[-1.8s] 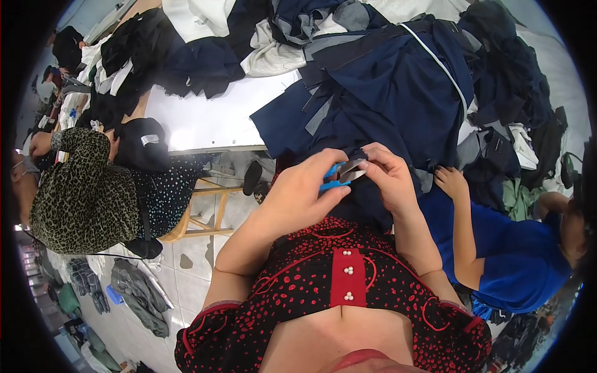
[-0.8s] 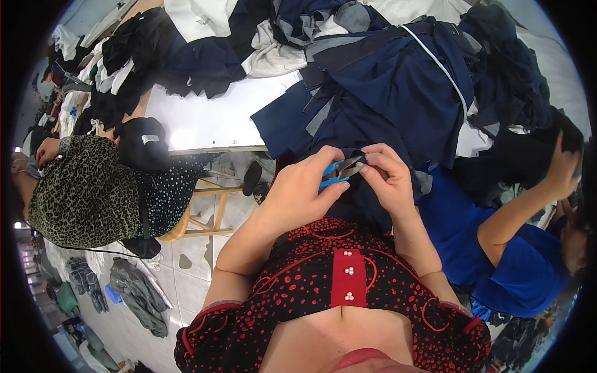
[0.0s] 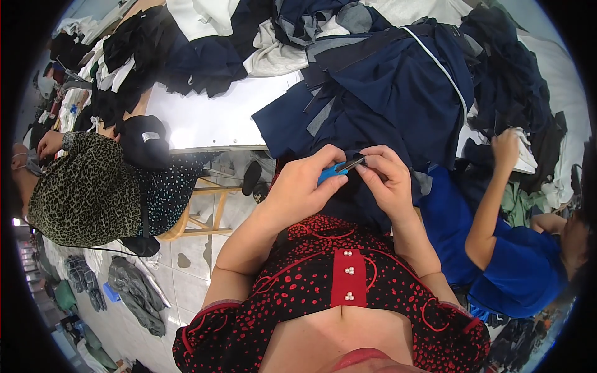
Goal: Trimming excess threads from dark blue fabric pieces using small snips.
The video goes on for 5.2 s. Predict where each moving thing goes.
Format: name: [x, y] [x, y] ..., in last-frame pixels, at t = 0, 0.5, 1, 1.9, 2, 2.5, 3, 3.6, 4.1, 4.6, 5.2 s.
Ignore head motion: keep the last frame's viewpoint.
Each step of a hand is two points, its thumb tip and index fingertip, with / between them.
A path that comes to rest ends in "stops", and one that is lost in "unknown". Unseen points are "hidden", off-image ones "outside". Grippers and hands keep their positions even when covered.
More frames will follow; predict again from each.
blue-handled thread snips: [336, 171] [333, 166] [329, 167] [309, 144] [309, 144] [308, 151] [330, 163] [330, 161] [317, 149] [333, 163] [318, 144]
dark blue fabric piece: [358, 198] [355, 196] [352, 200] [340, 189] [341, 190] [344, 195] [351, 198] [348, 197] [344, 194] [348, 197] [343, 191]
left hand: [343, 183]/[340, 162] [346, 166]/[343, 160] [341, 167]/[337, 163] [334, 154]/[332, 151] [333, 153]/[331, 150] [333, 159]/[332, 157] [346, 169]/[348, 158] [348, 167]/[344, 159] [340, 156]/[334, 149] [348, 170]/[343, 163] [340, 154]/[337, 142]
right hand: [360, 170]/[361, 164] [355, 171]/[356, 165] [356, 177]/[356, 174] [353, 171]/[359, 143] [348, 175]/[355, 148] [348, 178]/[350, 175] [353, 178]/[355, 177] [355, 181]/[355, 180] [358, 180]/[360, 181] [360, 180]/[359, 177] [362, 176]/[362, 174]

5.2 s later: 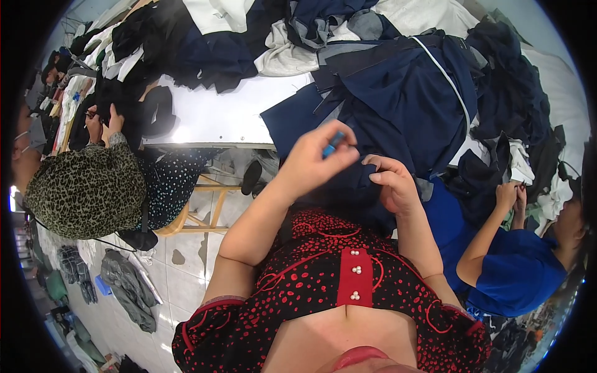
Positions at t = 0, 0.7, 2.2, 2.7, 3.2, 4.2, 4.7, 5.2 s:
blue-handled thread snips: [332, 145] [350, 169] [340, 151] [329, 150] [325, 176] [320, 163] [268, 163] [306, 160]
dark blue fabric piece: [353, 192] [357, 202] [354, 197] [350, 197] [352, 202] [342, 199] [323, 201] [345, 185]
left hand: [353, 156]/[351, 144] [365, 180]/[363, 166] [362, 163]/[358, 163] [338, 168]/[335, 143] [328, 194]/[329, 171] [333, 181]/[337, 168] [283, 165]/[289, 166] [314, 173]/[316, 165]
right hand: [371, 179]/[371, 177] [368, 180]/[370, 179] [362, 177]/[355, 176] [362, 170]/[355, 175] [366, 162]/[360, 171] [371, 137]/[370, 125] [298, 199]/[294, 180] [367, 166]/[367, 168]

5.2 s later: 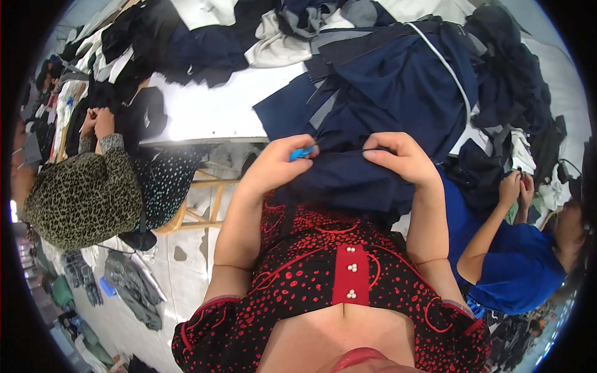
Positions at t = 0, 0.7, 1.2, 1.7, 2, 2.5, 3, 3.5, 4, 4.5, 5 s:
blue-handled thread snips: [302, 153] [283, 140] [323, 153] [332, 165] [315, 139] [326, 147] [334, 151] [339, 155] [332, 144] [368, 201] [350, 186]
dark blue fabric piece: [343, 179] [334, 184] [343, 191] [353, 194] [339, 188] [342, 192] [346, 193] [353, 194] [357, 181] [364, 143] [373, 139]
left hand: [311, 166]/[313, 158] [301, 156]/[304, 145] [337, 170]/[340, 163] [340, 172]/[340, 159] [330, 146]/[331, 142] [347, 159]/[345, 147] [349, 161]/[347, 150] [358, 174]/[352, 161] [350, 159]/[348, 150] [366, 191]/[379, 183] [367, 179]/[374, 161]
right hand: [366, 159]/[366, 161] [354, 171]/[353, 173] [347, 181]/[344, 171] [352, 175]/[343, 170] [352, 189]/[347, 184] [358, 186]/[349, 180] [354, 189]/[350, 187] [360, 178]/[357, 178] [371, 166]/[370, 158] [396, 123]/[406, 123] [404, 120]/[410, 119]

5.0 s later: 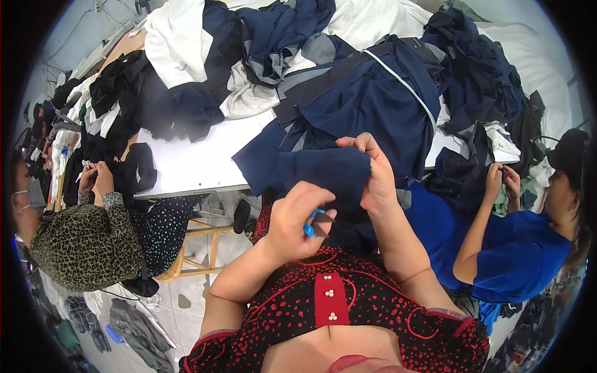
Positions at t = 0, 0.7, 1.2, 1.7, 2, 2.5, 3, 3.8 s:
blue-handled thread snips: [313, 223] [307, 181] [293, 174] [276, 169] [280, 170] [299, 192] [282, 188] [293, 194]
dark blue fabric piece: [331, 177] [332, 210] [333, 209] [334, 204] [335, 203] [344, 220] [328, 220] [331, 225]
left hand: [330, 214]/[330, 198] [328, 183]/[327, 182] [316, 176]/[314, 178] [289, 170]/[295, 169] [292, 172]/[297, 171] [317, 198]/[319, 198] [295, 189]/[301, 191] [315, 202]/[315, 180]
right hand: [356, 154]/[363, 151] [341, 161]/[343, 148] [338, 193]/[347, 192] [364, 174]/[371, 179] [362, 180]/[368, 186] [359, 194]/[342, 177] [344, 197]/[348, 194] [345, 196]/[350, 194]

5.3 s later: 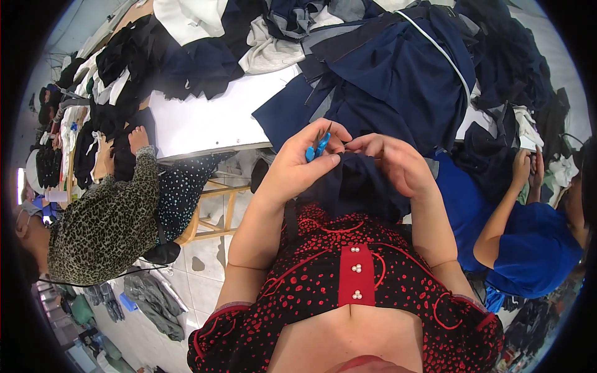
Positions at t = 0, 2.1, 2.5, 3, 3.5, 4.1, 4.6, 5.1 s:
blue-handled thread snips: [318, 147] [317, 156] [324, 162] [326, 160] [331, 161] [334, 163] [331, 163] [338, 166]
dark blue fabric piece: [353, 186] [356, 193] [356, 196] [355, 196] [350, 201] [355, 202] stops
left hand: [341, 160]/[347, 137] [339, 170]/[342, 148] [346, 175]/[348, 153] [344, 168]/[344, 161] [347, 171]/[340, 172] [350, 175]/[347, 177] [351, 173]/[349, 177] [354, 178]/[344, 172]
right hand: [386, 150]/[369, 160] [370, 174]/[370, 171] [362, 179]/[363, 174] [357, 183]/[357, 179] [355, 191]/[357, 185] [358, 197]/[345, 189] [358, 193]/[356, 186] [352, 189]/[348, 181]

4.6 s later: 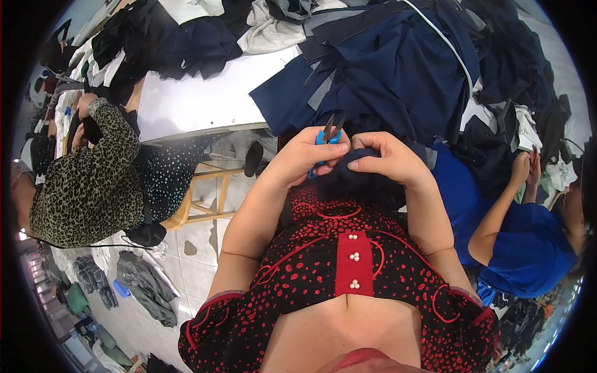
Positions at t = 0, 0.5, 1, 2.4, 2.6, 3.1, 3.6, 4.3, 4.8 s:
blue-handled thread snips: [327, 137] [334, 142] [321, 128] [328, 140] [322, 135] [362, 192] [360, 141] [311, 130] [324, 151]
dark blue fabric piece: [354, 177] [355, 180] [341, 175] [353, 175] [351, 173] [349, 144] [366, 154] [347, 175] [341, 181]
left hand: [348, 148]/[345, 153] [350, 155]/[340, 149] [334, 129]/[330, 125] [349, 152]/[350, 147] [344, 146]/[343, 146] [367, 195]/[378, 189] [367, 140]/[363, 129] [329, 132]/[330, 139] [332, 157]/[333, 160]
right hand: [354, 171]/[352, 164] [348, 166]/[344, 159] [352, 165]/[353, 161] [363, 158]/[359, 151] [364, 151]/[361, 142] [378, 126]/[375, 117] [371, 109]/[364, 107] [390, 189]/[371, 150] [360, 338]/[319, 334]

